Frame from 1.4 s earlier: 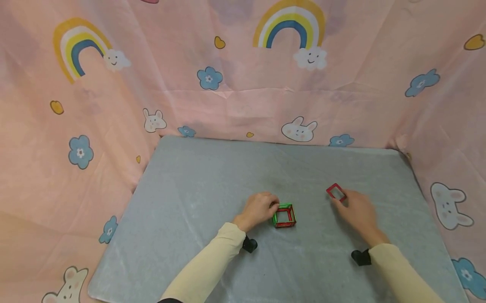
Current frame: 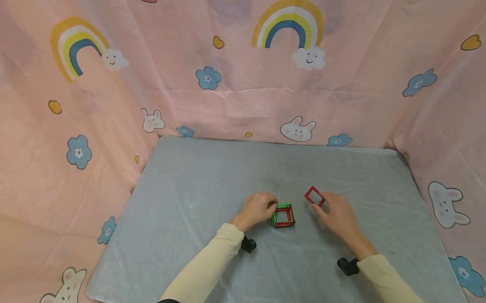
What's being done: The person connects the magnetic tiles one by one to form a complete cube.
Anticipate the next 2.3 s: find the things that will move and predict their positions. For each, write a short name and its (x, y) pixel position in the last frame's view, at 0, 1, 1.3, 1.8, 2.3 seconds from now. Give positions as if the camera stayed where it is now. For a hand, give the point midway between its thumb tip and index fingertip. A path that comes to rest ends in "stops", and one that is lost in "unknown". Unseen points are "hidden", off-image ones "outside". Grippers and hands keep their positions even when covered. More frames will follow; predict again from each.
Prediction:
red square magnetic tile: (314, 197) (301, 204) (295, 206) (286, 210) (284, 212)
right hand: (322, 199) (307, 207) (302, 209) (294, 212) (291, 213)

